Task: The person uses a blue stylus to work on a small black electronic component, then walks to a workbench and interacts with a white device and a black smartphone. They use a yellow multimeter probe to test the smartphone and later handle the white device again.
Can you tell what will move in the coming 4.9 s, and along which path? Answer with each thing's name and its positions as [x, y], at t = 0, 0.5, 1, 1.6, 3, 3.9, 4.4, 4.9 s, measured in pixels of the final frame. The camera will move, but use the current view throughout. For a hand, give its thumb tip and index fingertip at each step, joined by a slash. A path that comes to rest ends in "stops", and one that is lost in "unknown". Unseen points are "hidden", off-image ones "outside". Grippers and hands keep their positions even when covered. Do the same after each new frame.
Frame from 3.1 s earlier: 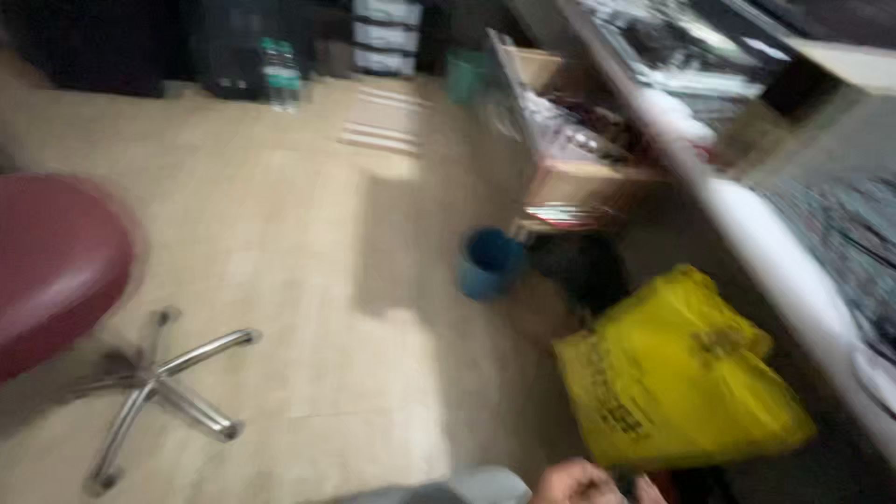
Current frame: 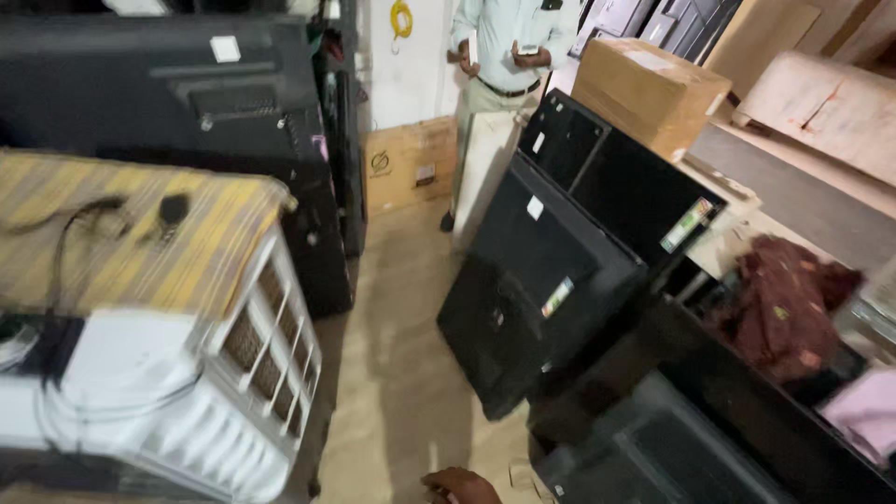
white phone without back cover: [528, 50] [528, 50] [516, 54] [488, 72] [499, 116] [491, 117] [484, 120] [478, 108]
phone battery: hidden [522, 40] [513, 44] [488, 52] [502, 94] [492, 86] [486, 92] [490, 79]
right hand: [429, 490]/[426, 480] [480, 213]/[480, 208] [525, 82]/[524, 86] [501, 113]/[497, 118] [514, 166]/[510, 169] [486, 159]/[493, 149] [472, 172]/[474, 157] [490, 157]/[496, 153]

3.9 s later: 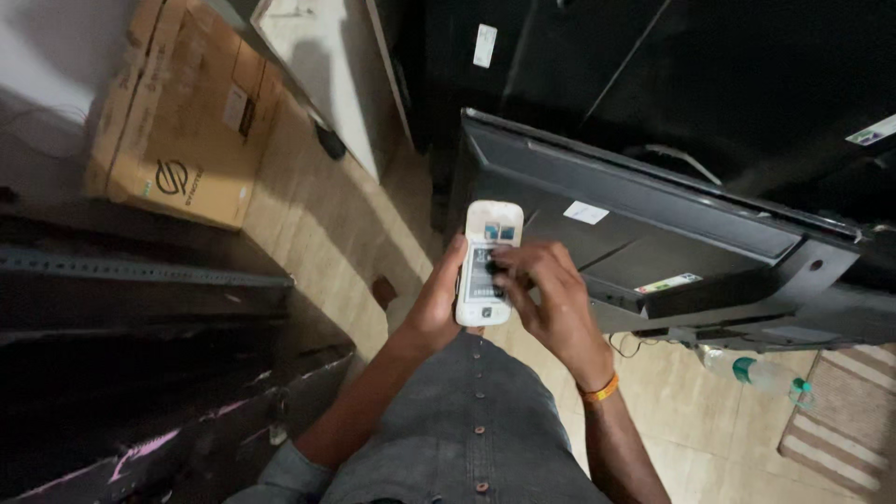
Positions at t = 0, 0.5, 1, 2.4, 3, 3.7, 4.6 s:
white phone without back cover: [487, 263] [474, 286] [447, 298] [495, 293] [511, 289] [463, 292] [414, 281]
phone battery: [484, 273] [469, 297] [481, 297] [532, 323] [527, 332] [521, 342] [451, 355]
left hand: [457, 241]/[494, 240] [460, 250]/[486, 242] [424, 259]/[472, 258] [485, 291]/[480, 281] [474, 279]/[486, 285] [440, 269]/[457, 263] [402, 271]/[421, 259]
right hand: [498, 283]/[501, 258] [494, 330]/[472, 305] [525, 299]/[532, 284] [517, 289]/[508, 293] [499, 302]/[503, 285] [514, 298]/[516, 297] [462, 293]/[460, 283]

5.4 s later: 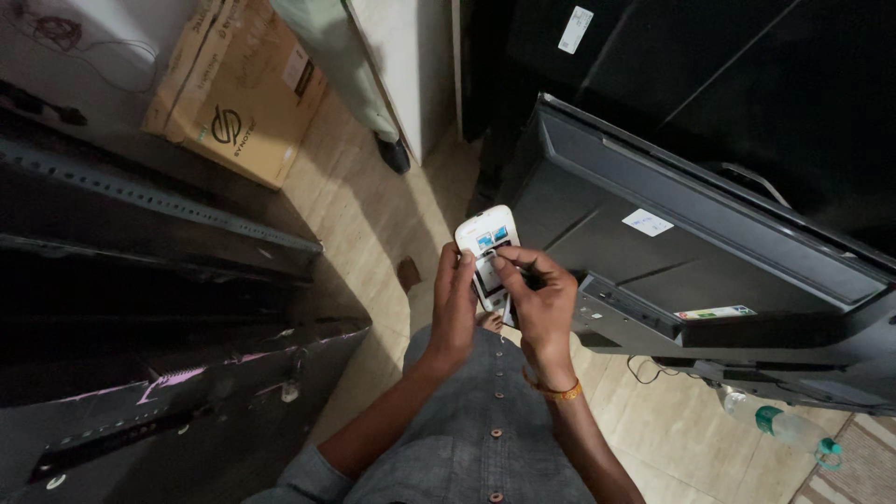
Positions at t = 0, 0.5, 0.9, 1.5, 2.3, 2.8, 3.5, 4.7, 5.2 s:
white phone without back cover: [491, 259] [494, 259] [493, 259] [489, 260] [497, 236] [499, 226] [484, 235] stops
phone battery: [508, 311] [512, 307] [513, 304] [512, 310] [555, 318] [552, 299] [535, 309] stops
left hand: [464, 253]/[481, 251] [468, 255]/[482, 250] [467, 255]/[484, 251] [461, 261]/[475, 254] [473, 213]/[484, 216] [476, 201]/[493, 204] [462, 211]/[476, 197] [486, 224]/[483, 206] [484, 225]/[483, 213]
right hand: [500, 261]/[501, 251] [501, 259]/[505, 251] [500, 257]/[505, 249] [493, 261]/[493, 246] [535, 271]/[532, 250] [537, 250]/[531, 233] [513, 269]/[517, 244] [513, 274]/[516, 250] [510, 275]/[514, 251]

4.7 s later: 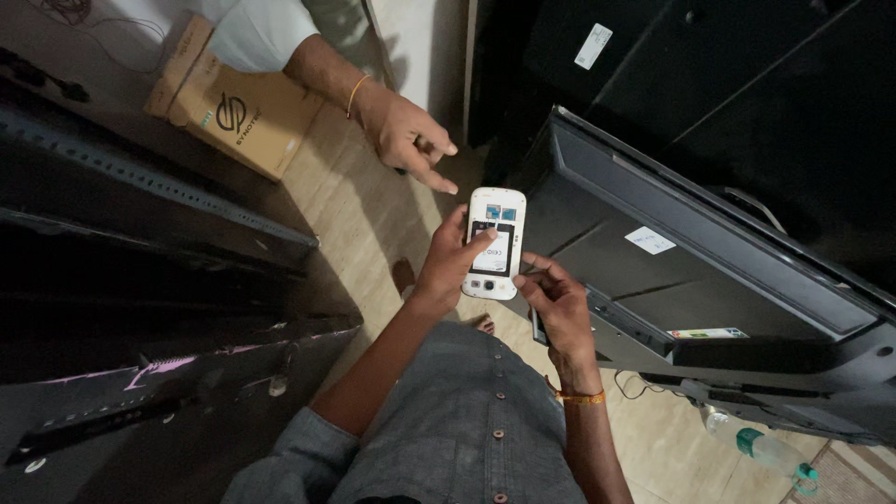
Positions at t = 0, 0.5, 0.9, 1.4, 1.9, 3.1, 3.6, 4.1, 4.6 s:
white phone without back cover: [494, 244] [492, 244] [491, 245] [499, 260] [493, 255] [499, 257] [492, 257] [470, 243] [455, 182]
phone battery: [538, 326] [535, 326] [534, 327] [531, 279] [556, 273] [553, 332] [545, 330] [521, 305] [501, 251]
left hand: [494, 231]/[491, 213] [492, 232]/[491, 221] [484, 234]/[489, 216] [476, 240]/[492, 235] [472, 240]/[483, 228] [478, 242]/[497, 224] [465, 241]/[484, 224] [426, 224]/[447, 220] [397, 212]/[425, 210]
right hand: [517, 282]/[521, 259] [514, 284]/[518, 260] [515, 282]/[519, 259] [513, 260]/[518, 246] [530, 270]/[534, 250] [537, 279]/[535, 264] [529, 276]/[526, 262] [498, 252]/[493, 239] [492, 201]/[481, 202]

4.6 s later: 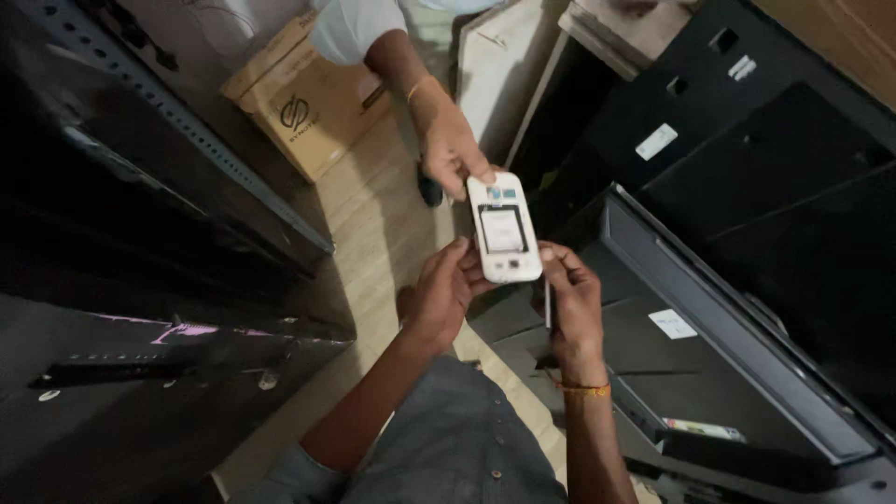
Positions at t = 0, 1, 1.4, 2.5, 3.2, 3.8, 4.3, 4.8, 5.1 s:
white phone without back cover: [504, 228] [569, 82] stops
phone battery: [546, 301] [522, 300] [523, 297] [515, 297] [506, 293] [461, 242] [496, 267] [506, 296] [506, 291]
left hand: [460, 242]/[485, 247] [508, 304]/[511, 306] [503, 294]/[514, 296] [496, 294]/[507, 299] [491, 285]/[501, 288] [447, 241]/[457, 245] [478, 262]/[485, 261] [495, 286]/[502, 293] [492, 283]/[500, 293]
right hand: [549, 254]/[536, 252] [545, 295]/[549, 274] [545, 301]/[544, 286] [536, 300]/[537, 288] [529, 289]/[527, 277] [573, 113]/[574, 82] [515, 275]/[510, 266] [522, 306]/[518, 297] [523, 304]/[517, 296]

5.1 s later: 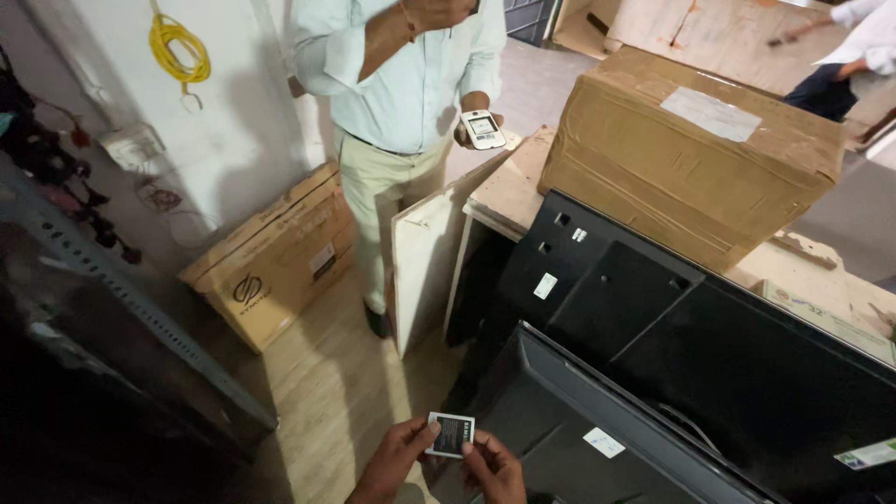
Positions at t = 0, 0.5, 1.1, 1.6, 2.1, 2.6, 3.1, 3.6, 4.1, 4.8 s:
phone battery: [449, 434] [434, 414] [324, 424] [384, 403] [465, 426] [475, 442] [472, 493] hidden hidden hidden
black smartphone: hidden [343, 169] [346, 328] [438, 428] [508, 481] [514, 492] outside [510, 500] [488, 482] [491, 475]
left hand: [433, 426]/[444, 436] [404, 404]/[418, 409] [320, 400]/[316, 397] [402, 393]/[405, 375] [482, 427]/[490, 409] [487, 445]/[497, 429] [496, 488]/[501, 464] [480, 435]/[529, 453] [477, 426]/[495, 437] [494, 426]/[500, 428]
right hand: [468, 446]/[463, 439] [444, 416]/[444, 409] [385, 312]/[384, 305] [451, 469]/[466, 441] outside/[525, 499] outside outside outside [482, 498]/[505, 456] [489, 492]/[501, 452]

